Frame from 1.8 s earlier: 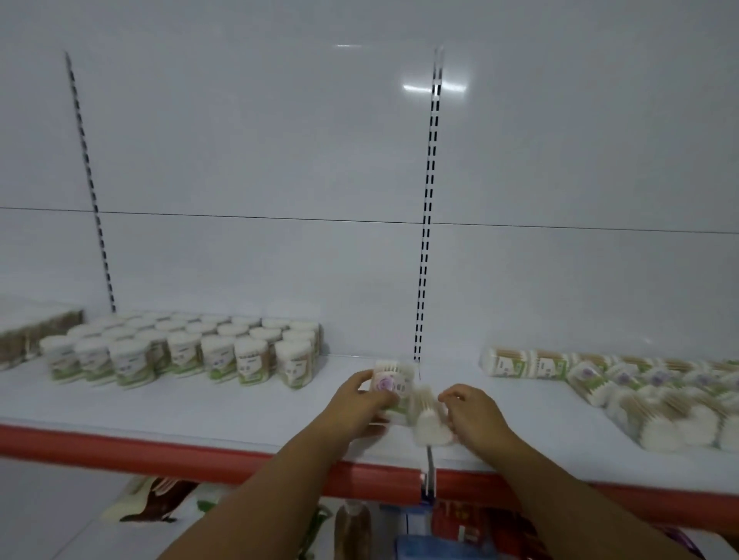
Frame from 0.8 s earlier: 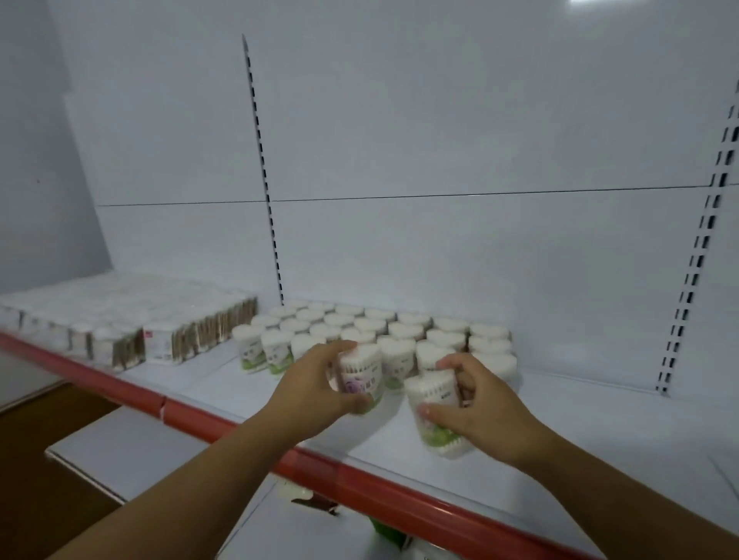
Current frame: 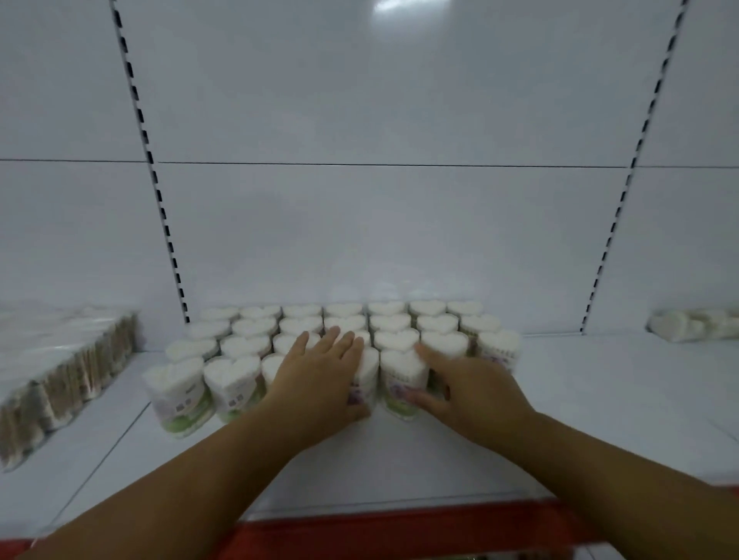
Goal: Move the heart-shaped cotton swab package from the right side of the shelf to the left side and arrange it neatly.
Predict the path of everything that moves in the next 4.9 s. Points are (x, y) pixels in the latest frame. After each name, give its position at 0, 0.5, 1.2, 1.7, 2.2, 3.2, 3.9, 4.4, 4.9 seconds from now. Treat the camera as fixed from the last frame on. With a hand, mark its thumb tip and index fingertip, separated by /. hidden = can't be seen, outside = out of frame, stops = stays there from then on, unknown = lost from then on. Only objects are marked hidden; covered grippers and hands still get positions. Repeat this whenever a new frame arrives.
heart-shaped cotton swab package: (403, 379) hidden hidden hidden hidden (388, 371) stops
heart-shaped cotton swab package: (698, 326) (698, 326) (698, 326) (677, 329) (641, 312) (650, 364) (502, 388) (487, 384) (468, 368)
heart-shaped cotton swab package: outside outside outside (731, 323) (720, 300) (713, 346) (570, 404) (536, 382) (510, 375)
left hand: (371, 396)/(362, 325) (562, 308)/(532, 268) outside/(737, 319) (676, 343)/(659, 318) (628, 289)/(638, 298) (671, 360)/(624, 339) (518, 429)/(494, 369) (500, 398)/(477, 351) (476, 400)/(461, 367)
right hand: (400, 393)/(410, 330) (626, 355)/(616, 317) outside outside/(726, 301) (720, 311)/(722, 302) (711, 333)/(694, 310) (578, 431)/(563, 382) (539, 399)/(522, 358) (513, 387)/(507, 338)

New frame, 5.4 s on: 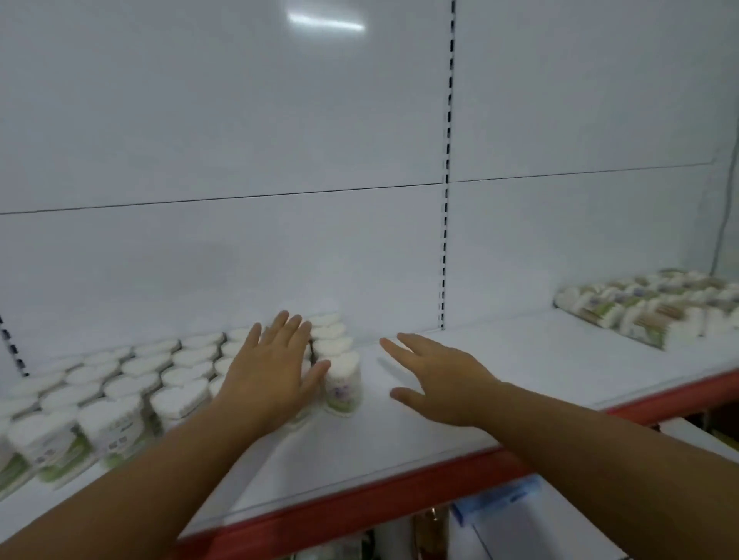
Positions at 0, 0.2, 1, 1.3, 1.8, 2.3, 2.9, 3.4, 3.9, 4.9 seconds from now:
heart-shaped cotton swab package: hidden hidden (668, 330) (657, 329) (642, 317) (654, 338) (615, 456) outside outside outside
heart-shaped cotton swab package: hidden hidden (673, 321) (673, 321) (661, 320) (683, 317) (537, 395) (322, 478) (73, 493) (14, 490)
left hand: (326, 356)/(308, 313) (409, 304)/(389, 272) (660, 342)/(620, 309) (680, 348)/(619, 305) (650, 340)/(620, 297) (662, 366)/(611, 310) (633, 494)/(533, 375) outside/(202, 542) outside outside
right hand: (388, 388)/(381, 331) (478, 367)/(456, 321) (733, 357)/(704, 324) (708, 330)/(687, 294) (682, 340)/(678, 319) (692, 317)/(684, 311) (537, 323)/(519, 378) (327, 385)/(290, 437) (47, 446)/(72, 458) outside/(38, 458)

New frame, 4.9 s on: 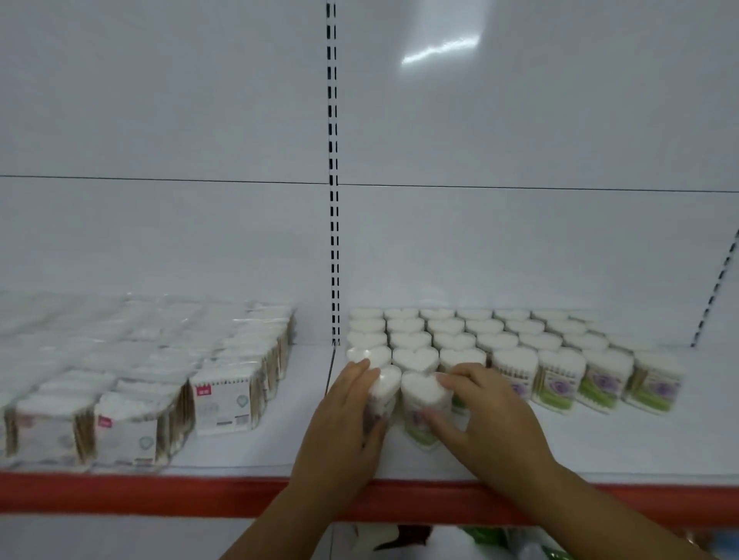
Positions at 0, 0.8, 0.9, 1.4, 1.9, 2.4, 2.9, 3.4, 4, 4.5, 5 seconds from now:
heart-shaped cotton swab package: (425, 405) hidden hidden hidden hidden hidden hidden hidden (405, 393) stops
heart-shaped cotton swab package: outside outside outside outside outside outside outside outside outside outside (528, 396)
heart-shaped cotton swab package: hidden hidden hidden outside outside outside outside outside outside outside (593, 406)
left hand: (385, 414)/(381, 363) (611, 305)/(582, 275) (714, 316)/(676, 277) outside outside outside outside outside outside outside/(700, 413) (536, 420)/(498, 356)
right hand: (423, 417)/(437, 385) (724, 402)/(694, 332) outside outside outside outside outside outside outside outside (599, 417)/(577, 365)

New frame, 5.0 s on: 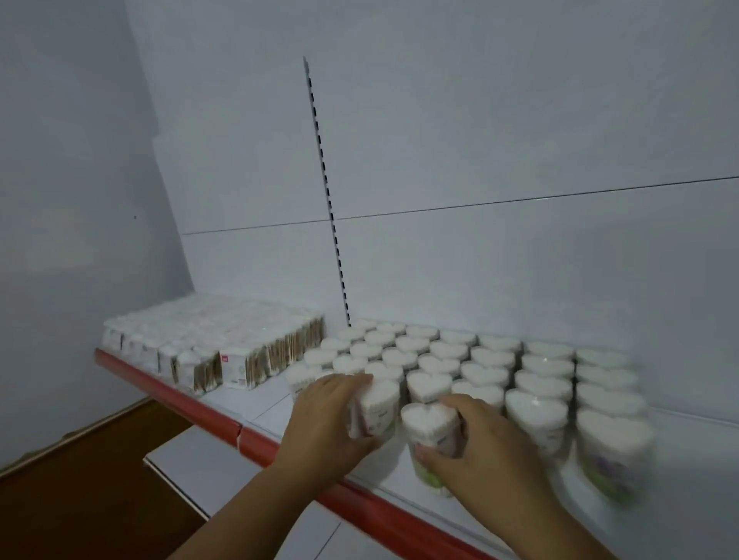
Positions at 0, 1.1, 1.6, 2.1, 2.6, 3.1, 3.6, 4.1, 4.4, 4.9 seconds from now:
heart-shaped cotton swab package: (432, 440) (418, 422) (411, 413) stops
left hand: (388, 438)/(374, 371) (380, 430)/(385, 361) (492, 346)/(497, 301) unknown
right hand: (410, 446)/(430, 395) (398, 428)/(427, 411) (567, 445)/(587, 363) unknown

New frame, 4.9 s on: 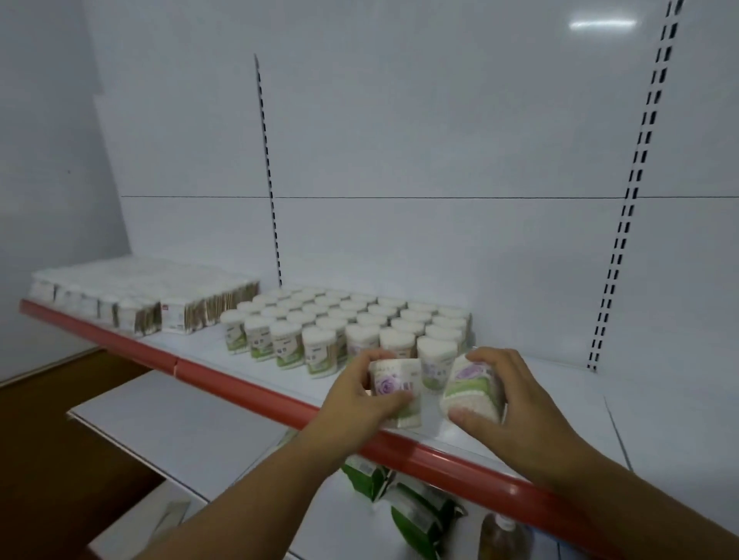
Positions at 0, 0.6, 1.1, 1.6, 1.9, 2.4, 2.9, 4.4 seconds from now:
heart-shaped cotton swab package: (396, 391) (363, 363) (363, 354) (349, 368) stops
heart-shaped cotton swab package: (472, 389) (407, 370) (389, 371) stops
heart-shaped cotton swab package: outside outside outside outside outside outside outside (717, 404)
left hand: (412, 395)/(401, 362) (367, 389)/(353, 354) (363, 363)/(372, 322) (383, 330)/(385, 299) (565, 380)/(565, 336) outside outside outside
right hand: (447, 414)/(461, 358) (392, 414)/(397, 340) (384, 410)/(380, 366) (455, 382)/(462, 330) (617, 463)/(612, 392) outside outside outside

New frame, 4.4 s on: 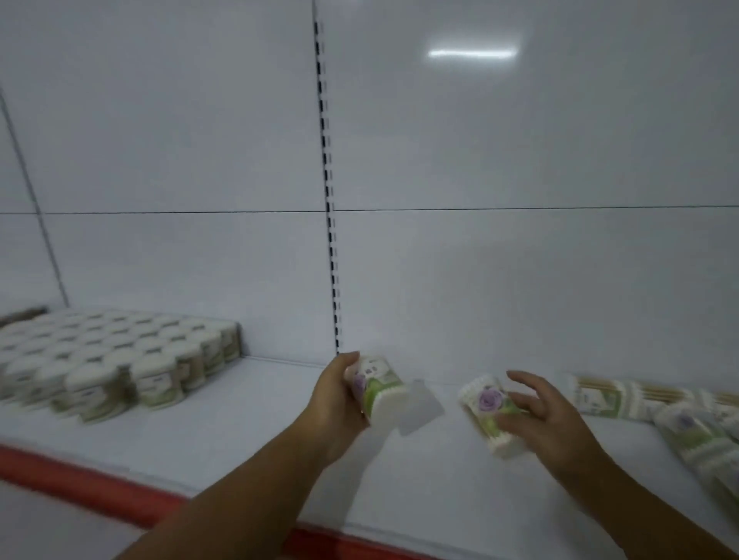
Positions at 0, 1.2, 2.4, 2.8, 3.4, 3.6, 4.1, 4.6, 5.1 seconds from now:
heart-shaped cotton swab package: (376, 389) (62, 344) outside outside hidden hidden hidden hidden hidden
heart-shaped cotton swab package: (493, 413) (113, 398) hidden hidden (116, 397) hidden hidden hidden hidden
left hand: (366, 360)/(388, 367) (31, 343)/(39, 313) outside outside (106, 278)/(137, 262) (214, 319)/(244, 287) (423, 409)/(445, 373) (675, 502)/(677, 428) outside
right hand: (494, 422)/(497, 381) (80, 410)/(122, 368) outside outside (130, 359)/(165, 318) (187, 389)/(229, 339) (459, 542)/(489, 468) outside outside

